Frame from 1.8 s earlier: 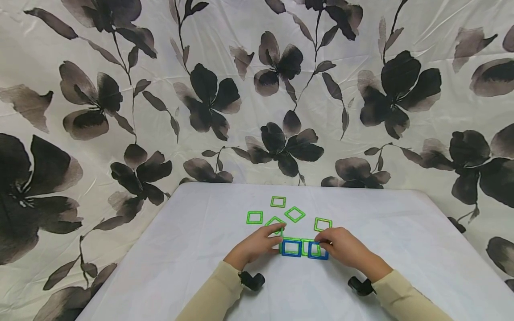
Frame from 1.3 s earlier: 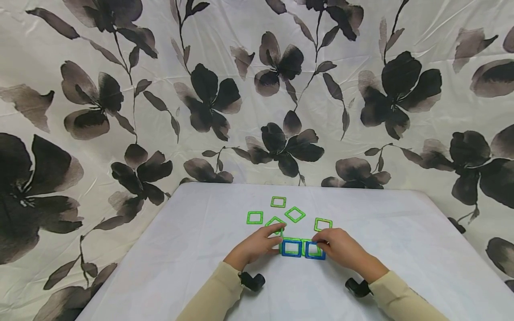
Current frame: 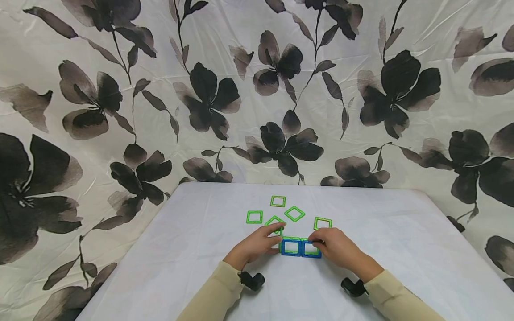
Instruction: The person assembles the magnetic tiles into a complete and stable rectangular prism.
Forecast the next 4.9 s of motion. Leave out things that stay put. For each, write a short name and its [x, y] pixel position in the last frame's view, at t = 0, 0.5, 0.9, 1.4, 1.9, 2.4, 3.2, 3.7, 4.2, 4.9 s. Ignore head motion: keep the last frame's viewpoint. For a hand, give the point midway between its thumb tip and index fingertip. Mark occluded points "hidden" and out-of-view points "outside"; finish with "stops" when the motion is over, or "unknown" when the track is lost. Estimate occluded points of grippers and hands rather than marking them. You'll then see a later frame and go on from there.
blue square magnetic tile: [311, 249] [311, 249] [311, 249] [311, 252] [312, 254] [302, 260] [288, 257] [287, 258] [283, 256] [280, 256]
right hand: [302, 242] [302, 242] [302, 242] [302, 243] [302, 245] [290, 250] [286, 225] [284, 224] stops

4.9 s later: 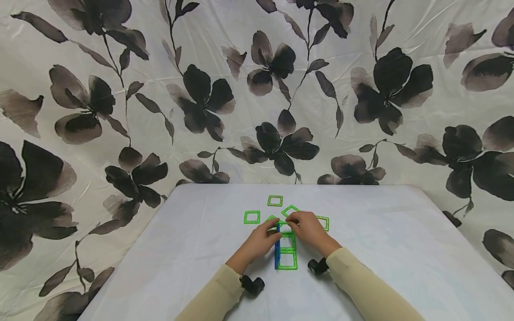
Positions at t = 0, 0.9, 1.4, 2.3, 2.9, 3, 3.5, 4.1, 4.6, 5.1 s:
red and green square magnetic tile: [322, 223] [320, 223] [319, 222] [319, 223] [315, 224] [314, 225] [311, 228] [308, 234] [306, 234] [303, 236]
right hand: [278, 221] [300, 220] [310, 225] [308, 226] [307, 224] [306, 224] [303, 223] [300, 229] [299, 231] [295, 233]

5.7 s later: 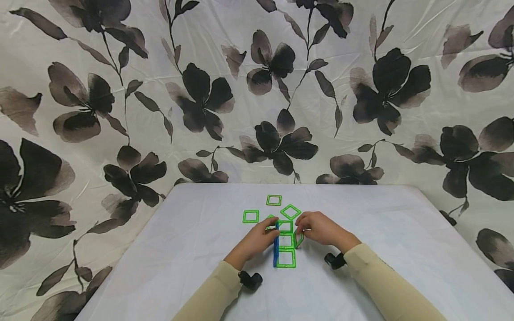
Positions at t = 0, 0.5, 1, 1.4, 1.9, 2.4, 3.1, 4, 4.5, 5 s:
right hand: [292, 233] [290, 233] [287, 232] [285, 233] [283, 234] [283, 234] [285, 224] [283, 220] [286, 221] [290, 221]

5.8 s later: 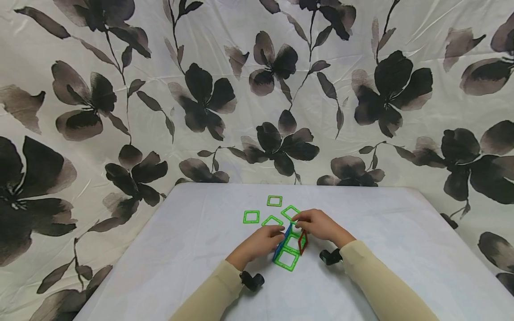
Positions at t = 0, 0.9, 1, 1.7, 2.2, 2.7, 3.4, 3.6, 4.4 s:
green square magnetic tile: [291, 213] [291, 213] [291, 213] [291, 213] [290, 213] [293, 212] [298, 214] [302, 216] [315, 220]
left hand: [278, 231] [278, 222] stops
right hand: [286, 221] [282, 216] [284, 215] [285, 215] [285, 218] [287, 218] [290, 214] [295, 215] [306, 220]

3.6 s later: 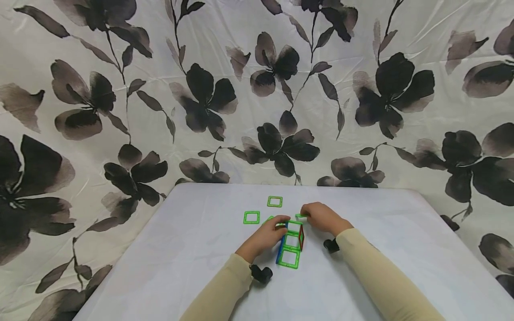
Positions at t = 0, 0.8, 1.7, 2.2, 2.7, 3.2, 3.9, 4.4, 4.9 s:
green square magnetic tile: [303, 217] [316, 221] [315, 236] [310, 248] [310, 250] [311, 253] [308, 258] [302, 258] [299, 256]
right hand: [295, 216] [307, 220] [308, 236] [304, 245] [302, 246] [304, 246] [301, 248] [294, 246] [290, 244]

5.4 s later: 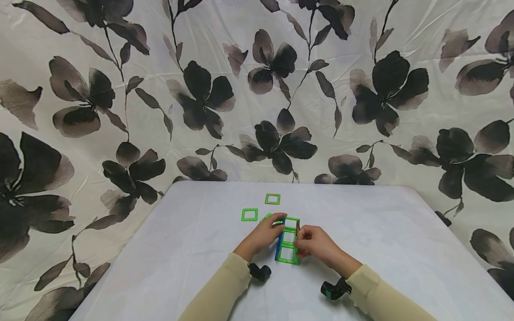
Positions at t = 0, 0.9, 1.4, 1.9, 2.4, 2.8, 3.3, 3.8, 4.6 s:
partly built magnetic tile box: [288, 240] [289, 241] [291, 241] [291, 241] [293, 240] [296, 237] [300, 234] [305, 229] [307, 224]
blue square magnetic tile: [278, 248] [278, 249] [280, 245] [280, 244] [281, 241] [284, 235] [288, 229] [293, 223] [297, 215]
red and green square magnetic tile: [299, 230] [300, 233] [302, 235] [303, 236] [305, 236] [308, 235] [311, 233] [315, 231] [315, 228]
green square magnetic tile: [297, 252] [297, 252] [297, 251] [297, 251] [297, 250] [296, 247] [295, 242] [297, 236] [297, 228]
left hand: [278, 218] [279, 218] [282, 216] [284, 217] [281, 219] [277, 226] [279, 224] [283, 217] [286, 209]
right hand: [288, 240] [292, 229] [293, 216] [288, 215] [289, 216] [295, 213] [303, 212] [310, 211] [315, 208]

